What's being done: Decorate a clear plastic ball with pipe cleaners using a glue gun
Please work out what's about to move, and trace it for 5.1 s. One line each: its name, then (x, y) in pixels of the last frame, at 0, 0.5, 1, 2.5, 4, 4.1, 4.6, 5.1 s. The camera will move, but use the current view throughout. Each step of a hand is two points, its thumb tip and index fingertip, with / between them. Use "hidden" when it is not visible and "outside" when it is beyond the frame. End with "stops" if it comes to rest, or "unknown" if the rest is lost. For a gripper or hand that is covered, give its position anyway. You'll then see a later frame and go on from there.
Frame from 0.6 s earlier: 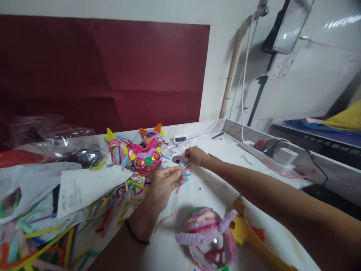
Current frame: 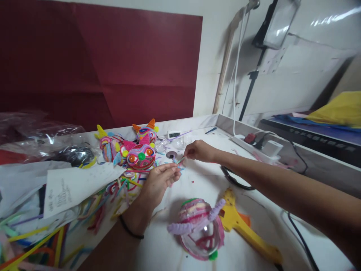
tiny red bead: (192, 181) (192, 181) (193, 181) (182, 172) hidden hidden hidden hidden
left hand: (180, 168)/(177, 167) (176, 170)/(173, 170) (175, 173)/(174, 173) (186, 174)/(183, 178) (186, 173)/(182, 181) (186, 173)/(182, 181) (186, 175)/(182, 179) (176, 167)/(175, 164)
right hand: (188, 157)/(186, 158) (199, 167)/(194, 170) (195, 183)/(193, 182) (182, 176)/(184, 175) (179, 154)/(180, 151) (180, 155)/(181, 152) (180, 154)/(181, 151) (211, 148)/(216, 150)

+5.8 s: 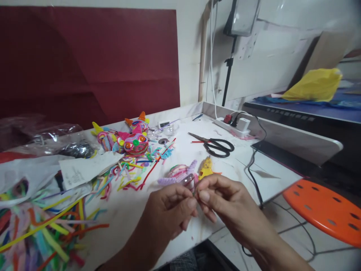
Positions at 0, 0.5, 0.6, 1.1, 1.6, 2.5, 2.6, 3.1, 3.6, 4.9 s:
tiny red bead: (195, 195) (203, 231) (202, 231) (206, 227) (211, 223) (202, 213) (202, 214) hidden hidden hidden
left hand: (201, 199)/(194, 205) (204, 224)/(202, 242) (204, 226)/(202, 244) (216, 239)/(208, 253) (213, 212)/(207, 232) (203, 212)/(203, 231) (202, 212)/(202, 232) (199, 213)/(199, 232) (201, 213)/(203, 232) (167, 196)/(162, 221)
right hand: (199, 193)/(198, 193) (203, 235)/(204, 236) (203, 234)/(204, 241) (218, 245)/(224, 259) (216, 225)/(219, 235) (207, 213)/(212, 222) (207, 213)/(211, 223) (203, 220)/(205, 232) (207, 224)/(211, 234) (195, 142)/(193, 144)

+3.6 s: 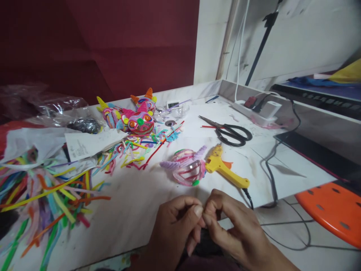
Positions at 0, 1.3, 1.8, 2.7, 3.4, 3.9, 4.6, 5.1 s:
left hand: (203, 202)/(202, 220) (167, 180)/(160, 204) (182, 188)/(172, 203) (165, 181)/(161, 181) (176, 184)/(161, 181) (179, 182)/(167, 180) (177, 172)/(170, 163) (178, 177)/(172, 164)
right hand: (208, 214)/(211, 224) (207, 123)/(203, 126) (193, 130)/(185, 134) (192, 126)/(183, 125) (201, 128)/(193, 131) (209, 166)/(208, 163) (232, 150)/(222, 154) (195, 146)/(193, 147)

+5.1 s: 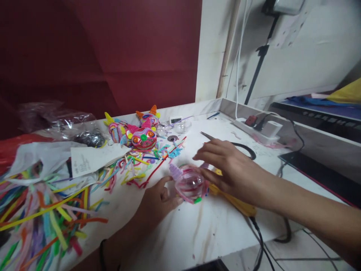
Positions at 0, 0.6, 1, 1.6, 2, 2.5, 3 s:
left hand: (181, 198)/(175, 182) (181, 199)/(176, 189) (182, 198)/(174, 192) (173, 180)/(174, 181) (175, 184)/(174, 181) (174, 185)/(172, 180) (172, 184)/(172, 180)
right hand: (199, 167)/(196, 168) (180, 172)/(167, 166) (183, 174)/(170, 170) (186, 174)/(173, 168) (205, 164)/(199, 160) (225, 172)/(214, 174) (244, 196)/(235, 186)

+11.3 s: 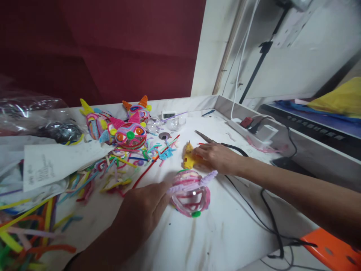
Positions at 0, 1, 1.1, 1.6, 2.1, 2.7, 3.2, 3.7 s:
left hand: (169, 193)/(176, 182) (169, 190)/(168, 193) (169, 190)/(170, 187) (169, 185)/(167, 192) (170, 185)/(171, 187) (171, 189)/(172, 181) (167, 190)/(169, 179) (166, 189)/(168, 182)
right hand: (197, 161)/(196, 157) (184, 184)/(180, 188) (183, 184)/(180, 188) (182, 183)/(182, 187) (197, 173)/(196, 180) (207, 173)/(202, 177) (222, 149)/(213, 149) (209, 171)/(198, 159)

